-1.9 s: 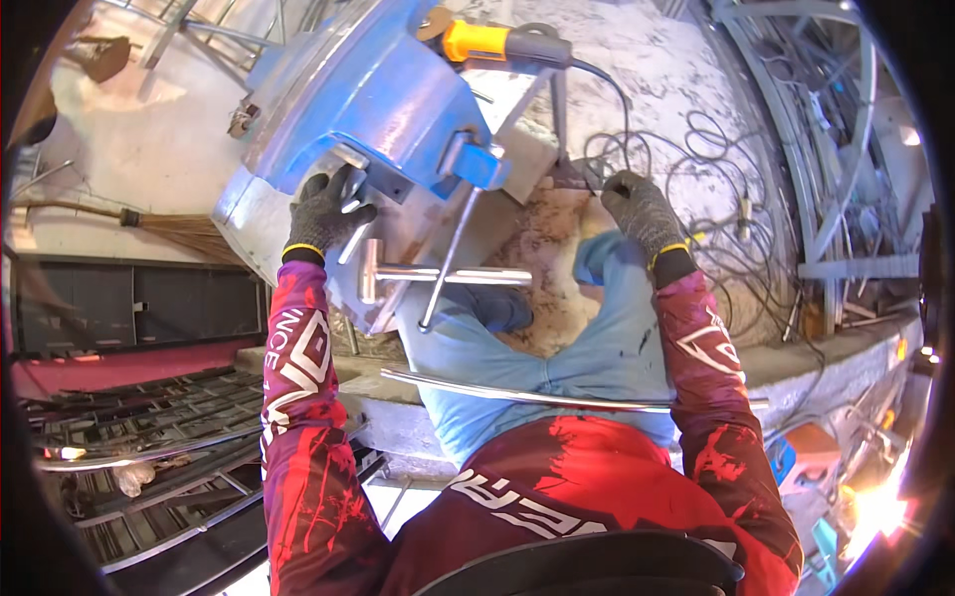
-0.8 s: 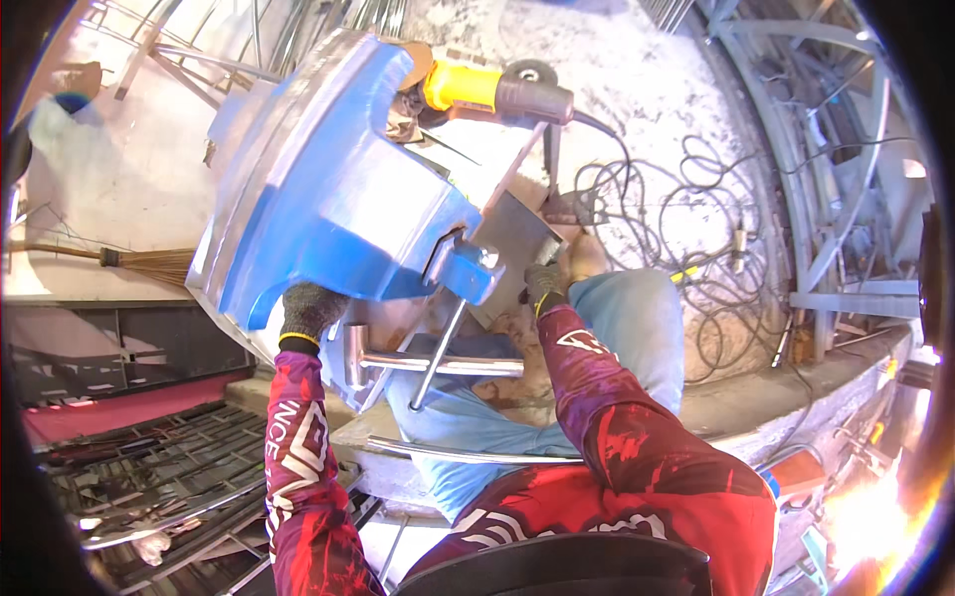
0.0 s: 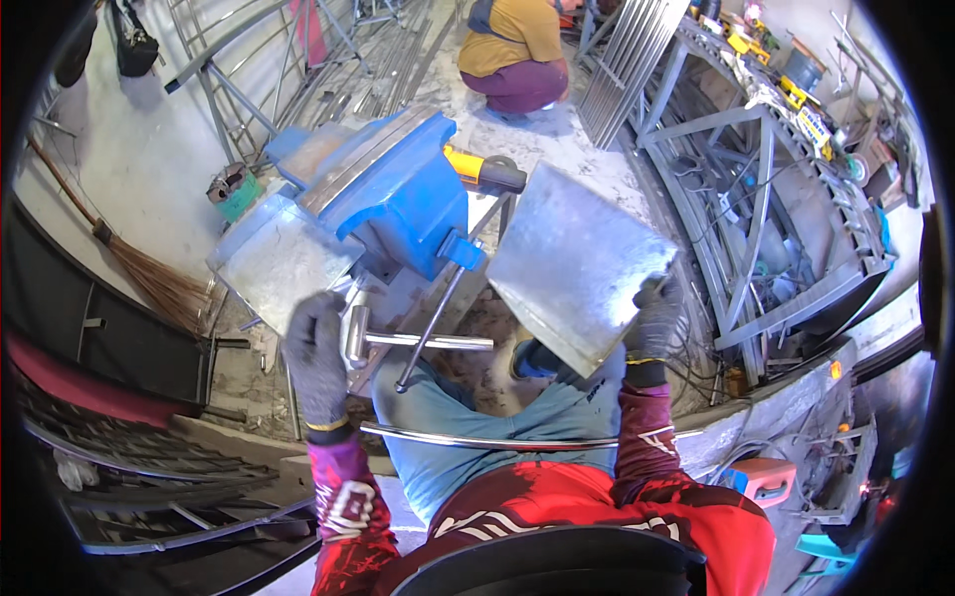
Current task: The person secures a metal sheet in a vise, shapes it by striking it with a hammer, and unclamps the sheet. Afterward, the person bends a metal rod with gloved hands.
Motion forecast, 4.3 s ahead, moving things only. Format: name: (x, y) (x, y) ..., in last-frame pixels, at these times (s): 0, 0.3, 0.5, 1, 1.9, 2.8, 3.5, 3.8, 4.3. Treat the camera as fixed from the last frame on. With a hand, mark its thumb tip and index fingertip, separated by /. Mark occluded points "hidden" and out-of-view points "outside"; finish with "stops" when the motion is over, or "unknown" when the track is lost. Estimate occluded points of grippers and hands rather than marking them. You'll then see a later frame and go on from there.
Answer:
large flanged metal sheet: (579, 268) (607, 234) (600, 238) (558, 240) (263, 189) (270, 89) (290, 88) stops
steel handle of blue vise: (430, 328) (430, 328) (443, 290) (430, 320) stops
left hand: (329, 307)/(335, 299) (405, 327)/(408, 314) (422, 316)/(422, 295) (410, 305)/(412, 283) (151, 268)/(121, 237) (183, 97)/(169, 68) (205, 76)/(189, 47) (209, 72)/(191, 44) (207, 78)/(182, 56)
right hand: (642, 288)/(650, 282) (687, 291)/(689, 265) (694, 296)/(695, 265) (671, 288)/(666, 256) (339, 7)/outside (465, 283)/(458, 281) (428, 357)/(414, 351) (426, 368)/(408, 363) (409, 338)/(408, 325)

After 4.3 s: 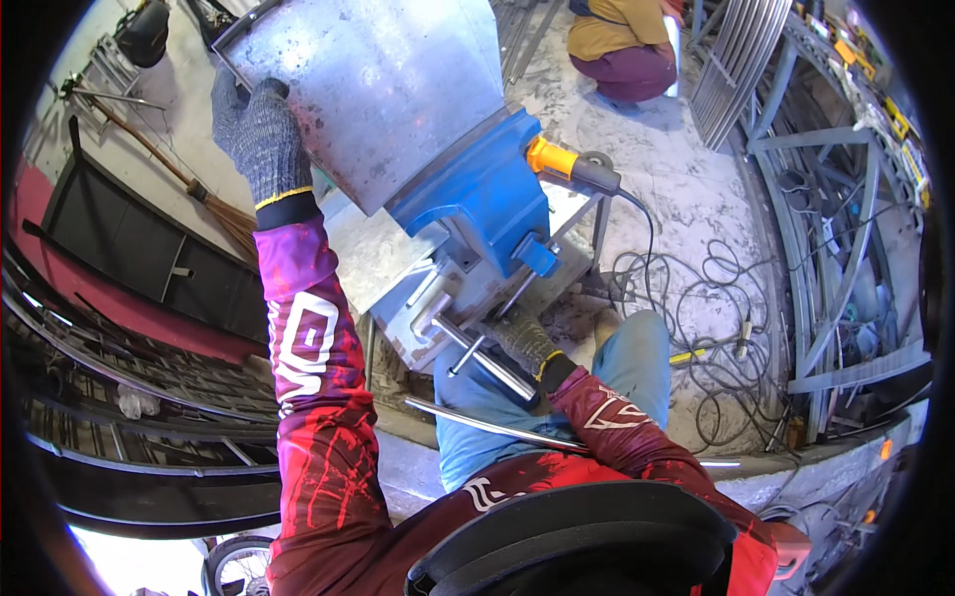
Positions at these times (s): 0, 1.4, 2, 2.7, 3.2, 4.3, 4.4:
large flanged metal sheet: (373, 82) (373, 171) (380, 149) (357, 118) (355, 87) (351, 84) (361, 79)
steel hammer: (472, 347) (604, 315) (437, 326) (429, 299) stops
steel handle of blue vise: (492, 322) (456, 310) (456, 310) (472, 308) (501, 314) (501, 300) (510, 296)
left hand: (273, 83)/(245, 62) (241, 97)/(229, 66) (256, 91)/(235, 58) (255, 97)/(231, 80) (257, 99)/(226, 76) (258, 98)/(232, 76) (260, 96)/(236, 72)
right hand: (480, 325)/(483, 312) (599, 297)/(598, 294) (404, 334)/(406, 318) (464, 300)/(460, 280) (547, 226)/(554, 235) (443, 339)/(447, 326) (449, 356)/(448, 341)

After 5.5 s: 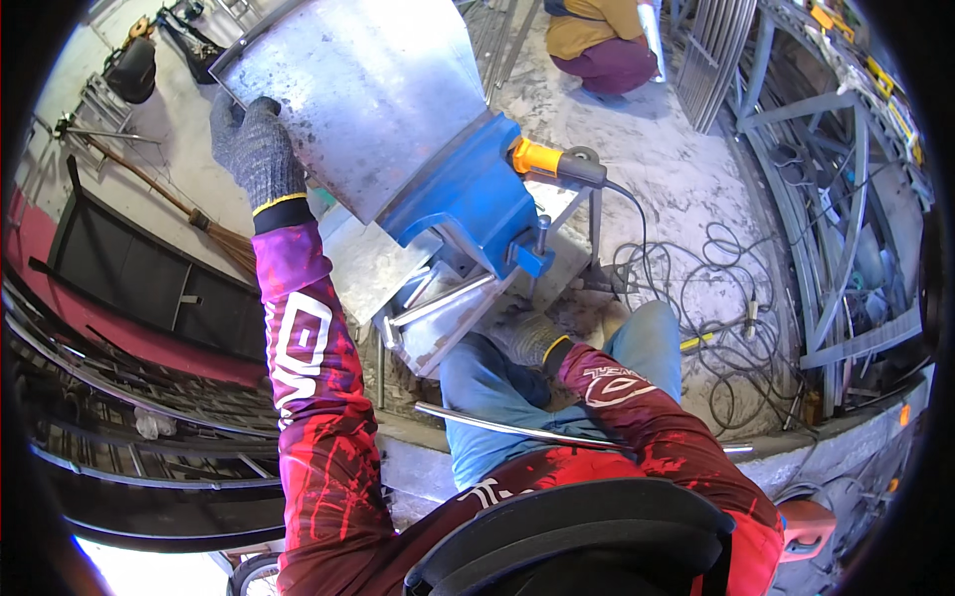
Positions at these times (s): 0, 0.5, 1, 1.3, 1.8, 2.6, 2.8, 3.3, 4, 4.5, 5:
large flanged metal sheet: (358, 92) (349, 99) (355, 95) (358, 95) (359, 92) (370, 96) (368, 99) (365, 99) (396, 77) (352, 110) (362, 104)
steel handle of blue vise: (539, 256) (532, 268) (561, 220) (559, 217) (521, 214) (488, 267) (491, 276) (499, 257) (554, 260) (526, 281) (486, 296)
right hand: (498, 337)/(492, 324) (531, 293)/(526, 286) (594, 162)/(582, 165) (565, 178)/(565, 159) (512, 222)/(514, 207) (470, 283)/(474, 273) (469, 294)/(471, 280) (486, 255)/(488, 246) (565, 260)/(564, 260) (510, 323)/(503, 337) (460, 338)/(437, 326)

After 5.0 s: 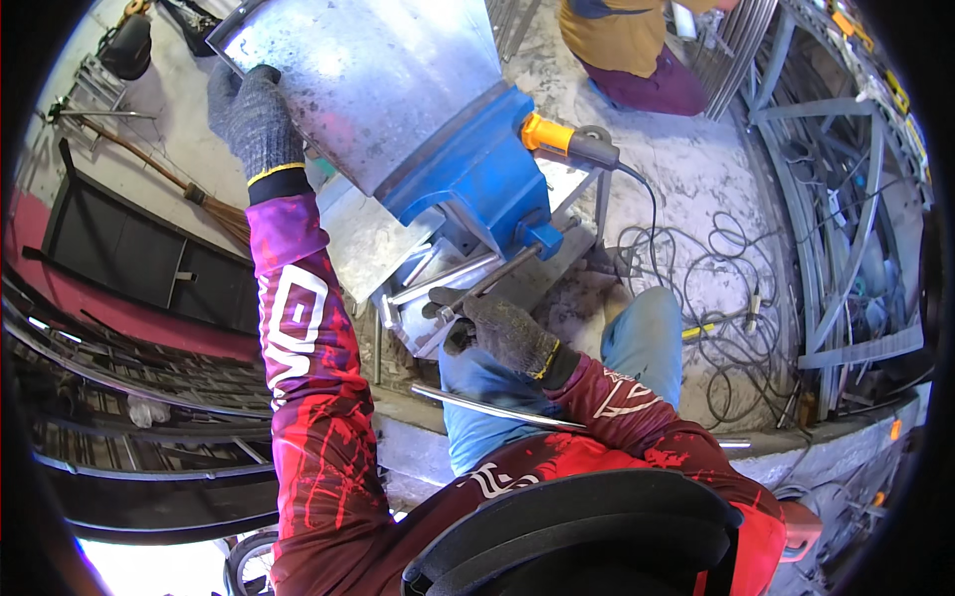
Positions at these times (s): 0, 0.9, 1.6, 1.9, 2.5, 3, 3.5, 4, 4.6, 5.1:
large flanged metal sheet: (367, 72) (363, 72) (364, 69) (367, 66) (366, 64) (365, 61) (380, 67) (386, 80) (374, 67) (380, 62)
steel handle of blue vise: (492, 279) (504, 241) (534, 248) (544, 237) stops
left hand: (266, 70)/(249, 54) (265, 72)/(247, 55) (262, 73)/(252, 57) (263, 73)/(252, 61) (266, 69)/(247, 53) (273, 69)/(248, 49) (331, 114)/(274, 99) (350, 137)/(354, 144) (363, 154)/(365, 151) (360, 155)/(365, 156)
right hand: (464, 322)/(440, 308) (486, 281)/(465, 245) (599, 176)/(586, 166) (589, 201)/(591, 174) (556, 268)/(559, 233) (575, 228)/(574, 209) (479, 37)/(493, 35) (498, 47)/(498, 35) (490, 51)/(491, 44) (596, 121)/(600, 117)

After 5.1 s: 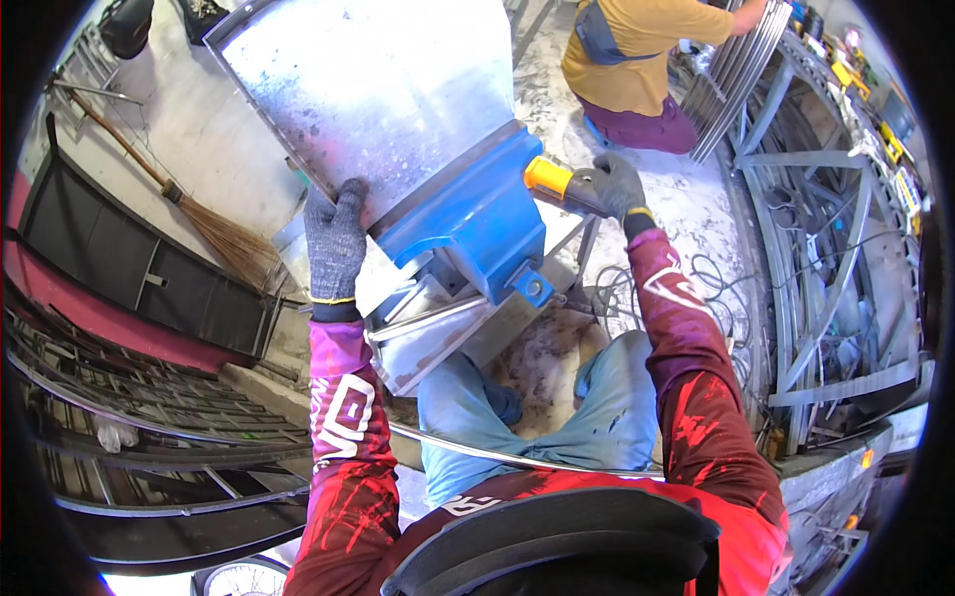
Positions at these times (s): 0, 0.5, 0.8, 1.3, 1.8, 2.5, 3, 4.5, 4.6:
large flanged metal sheet: (380, 86) (355, 80) (388, 135) (398, 138) (379, 83) (390, 67) (385, 77) (382, 77) (377, 80)
steel hammer: (421, 320) (421, 320) (421, 320) (421, 320) (411, 333) (546, 71) outside (424, 361) (426, 360)
left hand: (349, 187)/(353, 187) (337, 190)/(335, 188) (348, 179)/(346, 172) (358, 177)/(352, 167) (361, 181)/(357, 178) (367, 185)/(354, 165) (362, 178)/(353, 166) (360, 182)/(355, 179) (355, 183)/(353, 181)
right hand: (588, 166)/(592, 161) (591, 256)/(588, 250) (615, 274)/(613, 269) (532, 346)/(525, 329) (434, 327)/(435, 312) (615, 115)/(620, 95) outside (462, 358)/(452, 338) (468, 360)/(458, 338)

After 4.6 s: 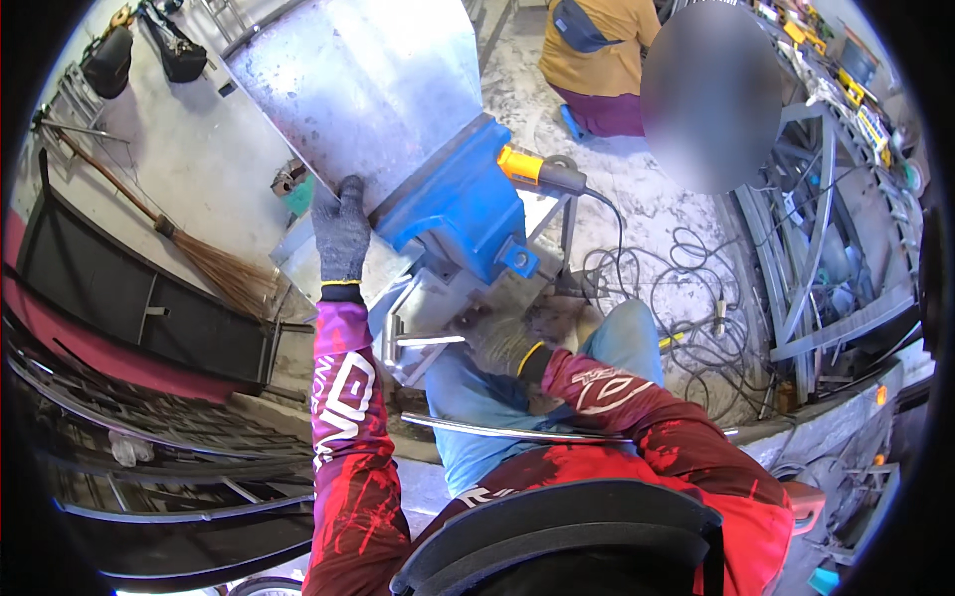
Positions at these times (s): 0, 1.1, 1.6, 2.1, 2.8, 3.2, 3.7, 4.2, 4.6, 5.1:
large flanged metal sheet: (366, 86) (375, 103) (378, 104) (352, 119) (374, 96) (348, 108) (351, 108) (356, 102) (351, 104) (360, 101)

